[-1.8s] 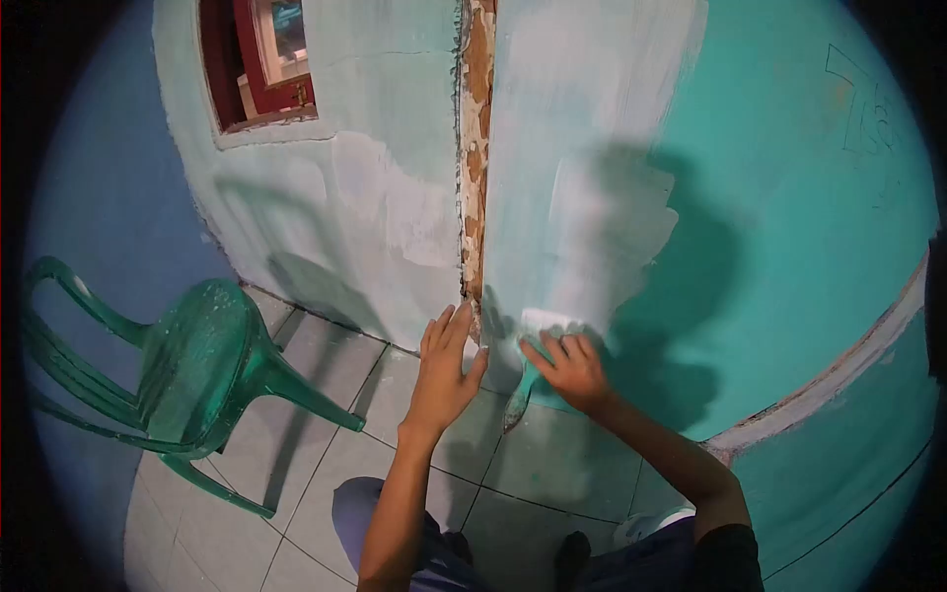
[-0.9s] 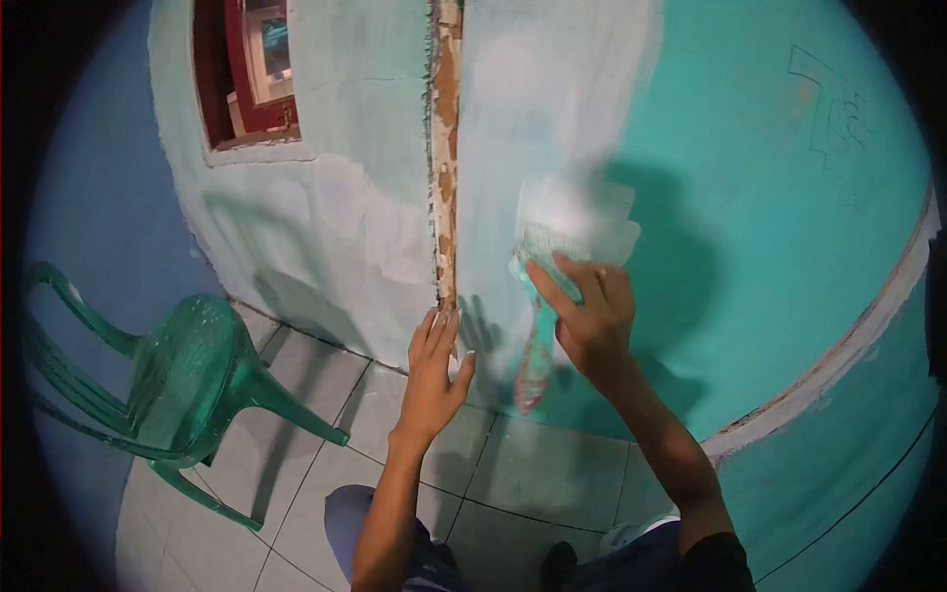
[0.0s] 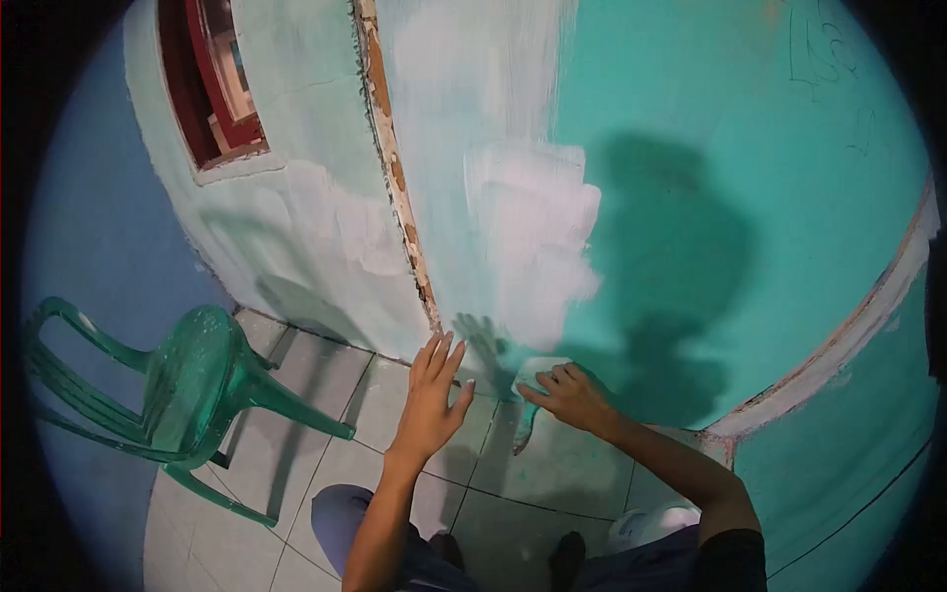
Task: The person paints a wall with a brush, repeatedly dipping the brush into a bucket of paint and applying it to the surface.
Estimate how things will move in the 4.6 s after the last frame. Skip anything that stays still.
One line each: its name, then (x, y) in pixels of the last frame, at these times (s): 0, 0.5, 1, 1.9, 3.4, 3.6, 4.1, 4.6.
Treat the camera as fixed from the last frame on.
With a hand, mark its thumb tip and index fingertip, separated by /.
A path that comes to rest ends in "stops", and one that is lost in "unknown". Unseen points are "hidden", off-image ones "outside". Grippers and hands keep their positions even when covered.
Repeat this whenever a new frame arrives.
turquoise-handled paintbrush: (531, 395) (529, 384) (516, 369) (513, 358) (527, 401) (520, 343) (539, 203) (586, 258)
left hand: (470, 387)/(463, 341) (470, 377)/(463, 339) (462, 396)/(455, 360) (457, 389)/(445, 352) (464, 361)/(449, 315) (462, 360)/(449, 314) (443, 326)/(432, 281) (474, 350)/(467, 306)
right hand: (553, 384)/(520, 377) (551, 364)/(517, 357) (539, 354)/(508, 340) (527, 348)/(501, 328) (549, 394)/(524, 383) (551, 329)/(515, 309) (578, 202)/(523, 162) (615, 248)/(570, 202)

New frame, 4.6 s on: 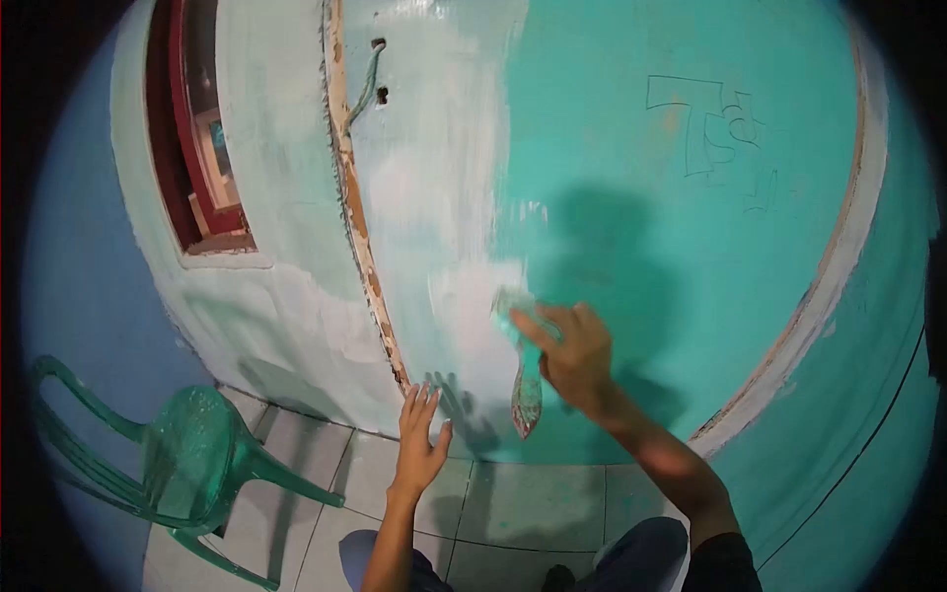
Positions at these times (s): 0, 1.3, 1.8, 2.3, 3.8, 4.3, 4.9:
turquoise-handled paintbrush: (525, 348) (433, 318) (454, 341) (475, 460) (477, 438) stops
left hand: (448, 421)/(439, 387) (403, 416)/(390, 382) (397, 420)/(382, 386) (428, 442)/(416, 411) (438, 448)/(428, 419) (446, 439)/(434, 410) (433, 446)/(424, 418)
right hand: (547, 335)/(509, 310) (468, 303)/(418, 283) (473, 341)/(437, 311) (493, 453)/(469, 444) (489, 425)/(467, 415) (495, 418)/(475, 407) (498, 419)/(472, 409)

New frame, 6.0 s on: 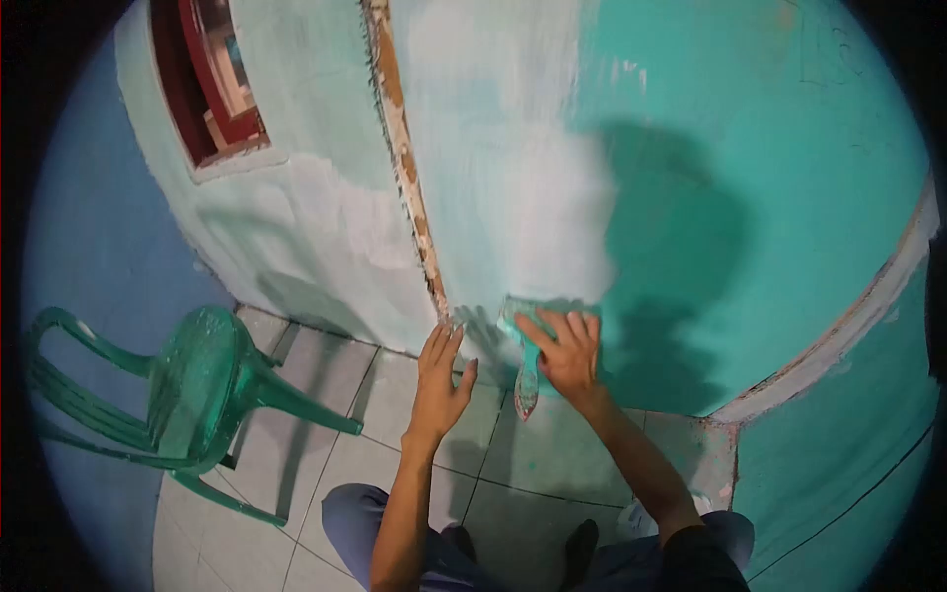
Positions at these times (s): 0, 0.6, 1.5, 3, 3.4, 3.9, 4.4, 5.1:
turquoise-handled paintbrush: (528, 345) (526, 324) (510, 294) (565, 329) (565, 401) (584, 377) (603, 354) (539, 381)
left hand: (472, 363)/(462, 324) (475, 333)/(461, 289) (440, 231)/(407, 169) (498, 354)/(487, 301) (520, 381)/(519, 331) (536, 403)/(544, 364) (528, 399)/(537, 360) (486, 369)/(481, 324)
right hand: (550, 332)/(519, 313) (552, 319)/(518, 297) (545, 288)/(497, 264) (581, 321)/(553, 299) (577, 391)/(559, 377) (602, 357)/(581, 344) (621, 340)/(602, 321) (558, 369)/(535, 357)

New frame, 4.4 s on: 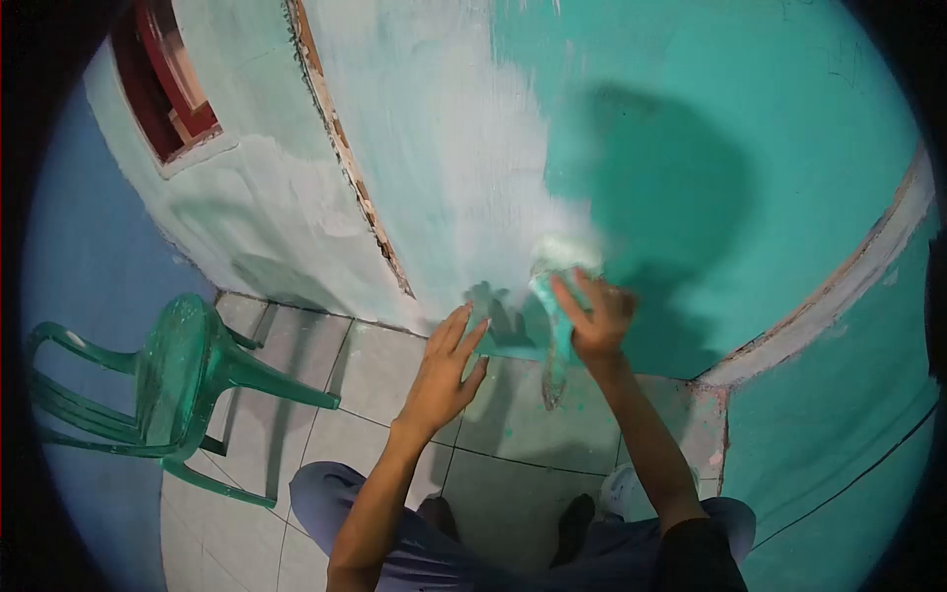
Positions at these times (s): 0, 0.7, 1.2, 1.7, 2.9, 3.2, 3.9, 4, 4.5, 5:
turquoise-handled paintbrush: (558, 311) (501, 343) (370, 92) (417, 187) (488, 285) (507, 361) (525, 340) (533, 317) (509, 335) (506, 355)
left hand: (482, 362)/(487, 319) (434, 331)/(424, 284) (373, 245)/(356, 191) (347, 189)/(324, 136) (424, 332)/(391, 287) (437, 359)/(413, 319) (459, 352)/(442, 310) (471, 350)/(458, 306) (461, 331)/(449, 282) (454, 316)/(439, 269)
right hand: (580, 295)/(553, 275) (521, 329)/(494, 318) (417, 58)/(344, 44) (453, 162)/(387, 145) (513, 264)/(477, 245) (522, 350)/(497, 339) (542, 323)/(513, 309) (553, 302)/(517, 287) (532, 318)/(501, 305) (531, 332)/(501, 324)

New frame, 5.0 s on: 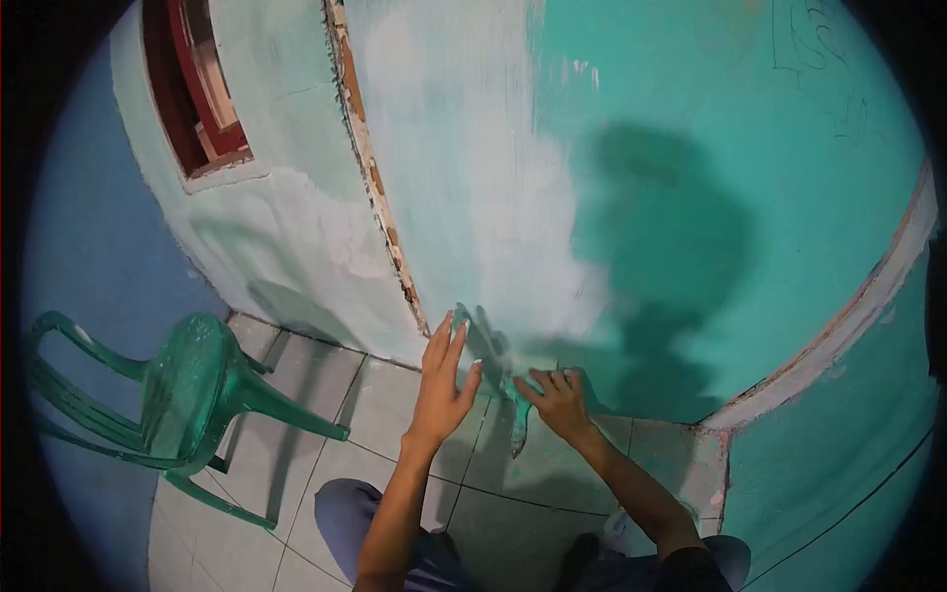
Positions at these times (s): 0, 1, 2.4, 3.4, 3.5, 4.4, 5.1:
turquoise-handled paintbrush: (521, 401) (502, 289) (537, 403) (535, 332) (539, 253) (489, 335) (649, 477)
left hand: (476, 364)/(464, 319) (450, 333)/(418, 284) (490, 404)/(487, 362) (462, 356)/(450, 310) (455, 345)/(441, 296) (414, 348)/(392, 298) (624, 410)/(634, 360)
right hand: (545, 380)/(517, 372) (517, 270)/(497, 247) (557, 386)/(530, 376) (560, 319)/(530, 301) (563, 231)/(528, 207) (515, 319)/(478, 307) (661, 461)/(647, 452)

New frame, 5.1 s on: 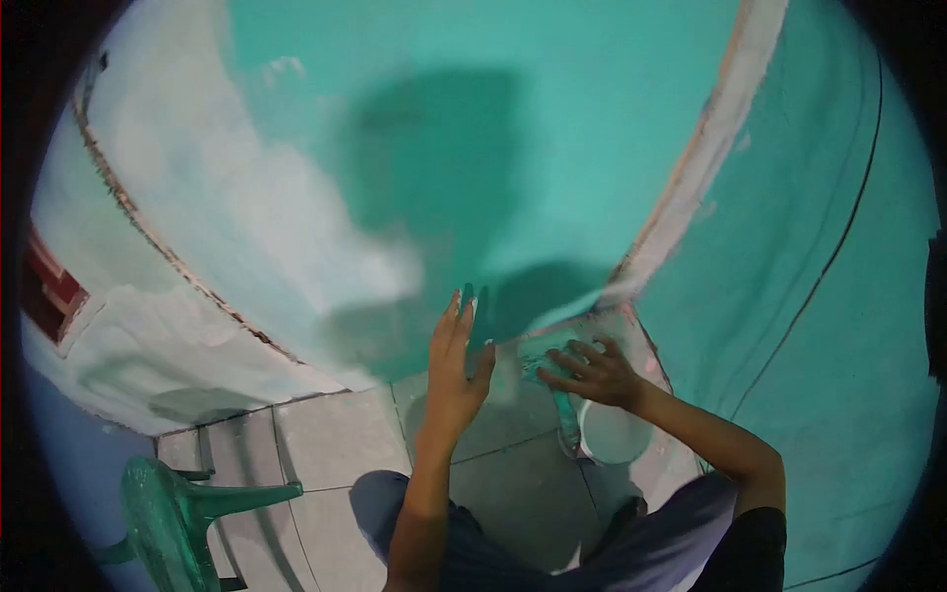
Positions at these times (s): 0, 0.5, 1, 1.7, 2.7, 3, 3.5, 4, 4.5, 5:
turquoise-handled paintbrush: (558, 388) (638, 416) (628, 403) (593, 434) (588, 426) (586, 423) (589, 423) (603, 449) (609, 443) (624, 423)
white paint bucket: (613, 425) (613, 425) (613, 425) (613, 425) (613, 425) (613, 425) (613, 425) (613, 425) (589, 411) (609, 382)
left hand: (490, 344)/(472, 296) (586, 426)/(584, 394) (579, 434)/(561, 418) (559, 466)/(530, 430) (569, 451)/(544, 415) (572, 452)/(545, 415) (575, 452)/(544, 419) (566, 452)/(544, 417) (571, 453)/(545, 414) (594, 423)/(571, 389)
right hand: (561, 368)/(540, 367) (641, 415)/(637, 405) (623, 405)/(617, 392) (597, 436)/(594, 427) (598, 432)/(585, 416) (598, 428)/(586, 415) (598, 432)/(589, 417) (611, 457)/(597, 443) (611, 452)/(596, 437) (625, 422)/(611, 407)

